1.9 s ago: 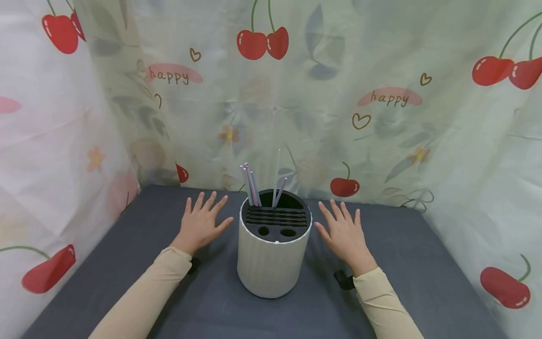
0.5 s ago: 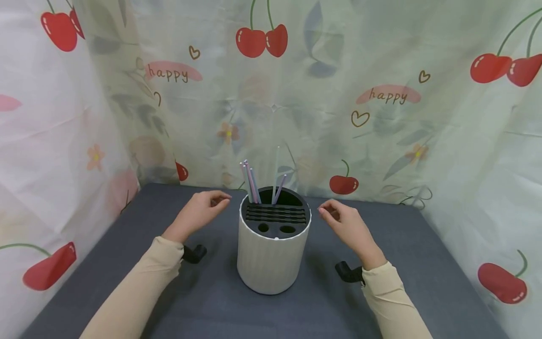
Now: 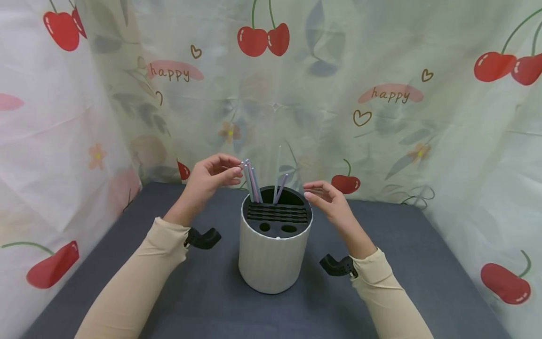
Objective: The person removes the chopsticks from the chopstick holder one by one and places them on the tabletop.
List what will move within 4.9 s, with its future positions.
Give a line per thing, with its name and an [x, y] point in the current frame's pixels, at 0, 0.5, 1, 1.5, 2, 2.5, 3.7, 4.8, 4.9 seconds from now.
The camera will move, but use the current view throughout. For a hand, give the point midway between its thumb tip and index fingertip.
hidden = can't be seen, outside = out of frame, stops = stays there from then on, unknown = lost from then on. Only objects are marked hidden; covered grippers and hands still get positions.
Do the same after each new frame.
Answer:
pink chopstick: hidden hidden [250, 182] [219, 116] [208, 192] [216, 252] [221, 260] stops
left hand: [242, 168] [247, 177] [248, 177] [208, 92] [212, 144] [226, 209] [229, 222] [242, 170] [246, 176]
right hand: [304, 190] [296, 201] stops

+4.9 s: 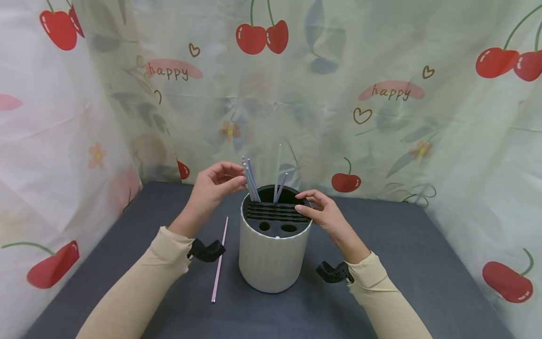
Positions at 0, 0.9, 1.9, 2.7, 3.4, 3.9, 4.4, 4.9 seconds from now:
pale green chopstick: hidden [234, 153] [204, 243] [201, 261] stops
left hand: [245, 175] [230, 135] [212, 205] [214, 226] [214, 226] [214, 215] [234, 171] [247, 181]

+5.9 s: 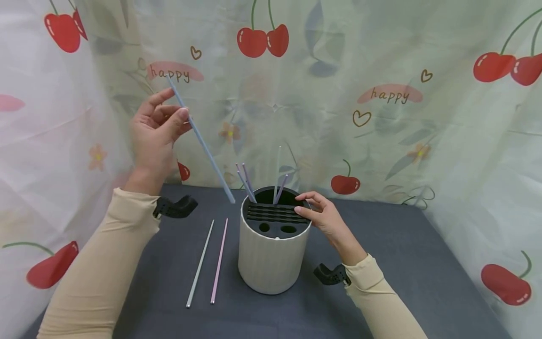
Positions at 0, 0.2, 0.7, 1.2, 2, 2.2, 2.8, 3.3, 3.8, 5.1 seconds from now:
blue chopstick: [202, 140] [199, 173] [187, 252] [186, 261] stops
pink chopstick: hidden hidden hidden hidden hidden hidden hidden [248, 182] [244, 171] [208, 255]
left hand: [188, 105] [196, 133] [202, 214] [202, 225] [202, 226] [202, 225] [227, 169] [243, 179] [243, 164] [220, 215]

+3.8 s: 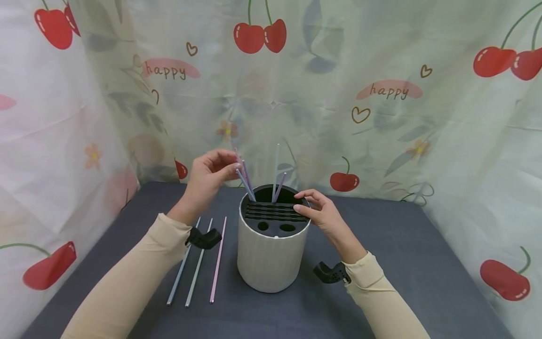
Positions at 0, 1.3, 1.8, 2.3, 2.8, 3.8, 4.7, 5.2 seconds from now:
pink chopstick: [242, 169] [207, 254] [208, 260] stops
blue chopstick: hidden [242, 185] [242, 185] [242, 185] [242, 185] [242, 185] [211, 144] [187, 204]
left hand: [241, 162] [218, 214] [220, 223] [220, 225] [220, 223] [242, 186] [200, 125] [193, 168]

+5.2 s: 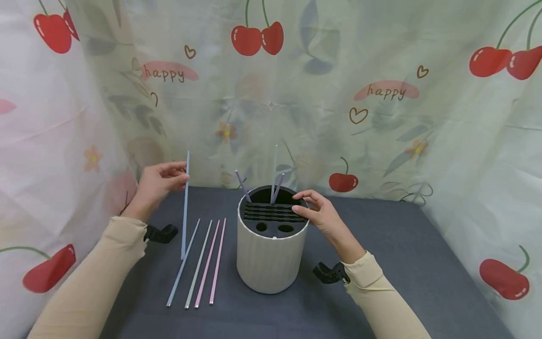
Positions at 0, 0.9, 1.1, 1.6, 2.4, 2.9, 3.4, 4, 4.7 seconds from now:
blue chopstick: [185, 205] [175, 262] stops
purple chopstick: [243, 186] [243, 186] [243, 186] [243, 186] [243, 186] [243, 186] [244, 186] [209, 141] [175, 222]
left hand: [191, 170] [192, 229] [191, 230] [191, 229] [213, 180] [240, 185] [247, 190] [197, 119] [187, 188]

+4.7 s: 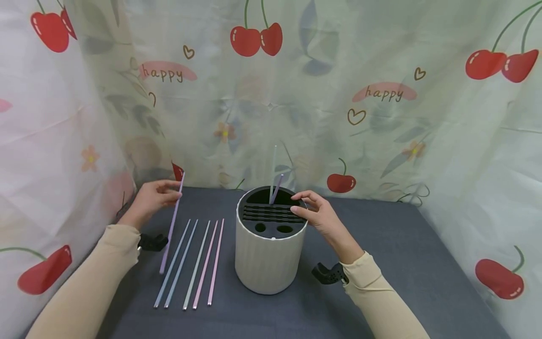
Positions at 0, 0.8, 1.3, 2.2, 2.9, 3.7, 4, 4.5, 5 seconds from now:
purple chopstick: [173, 222] [164, 261] stops
pale green chopstick: [273, 174] [273, 174] [273, 174] [273, 174] [273, 174] [273, 175] [265, 164] [204, 142] [187, 229]
left hand: [185, 188] [182, 229] [181, 230] [196, 185] [262, 150] [275, 161] [265, 140] [195, 103] [197, 187]

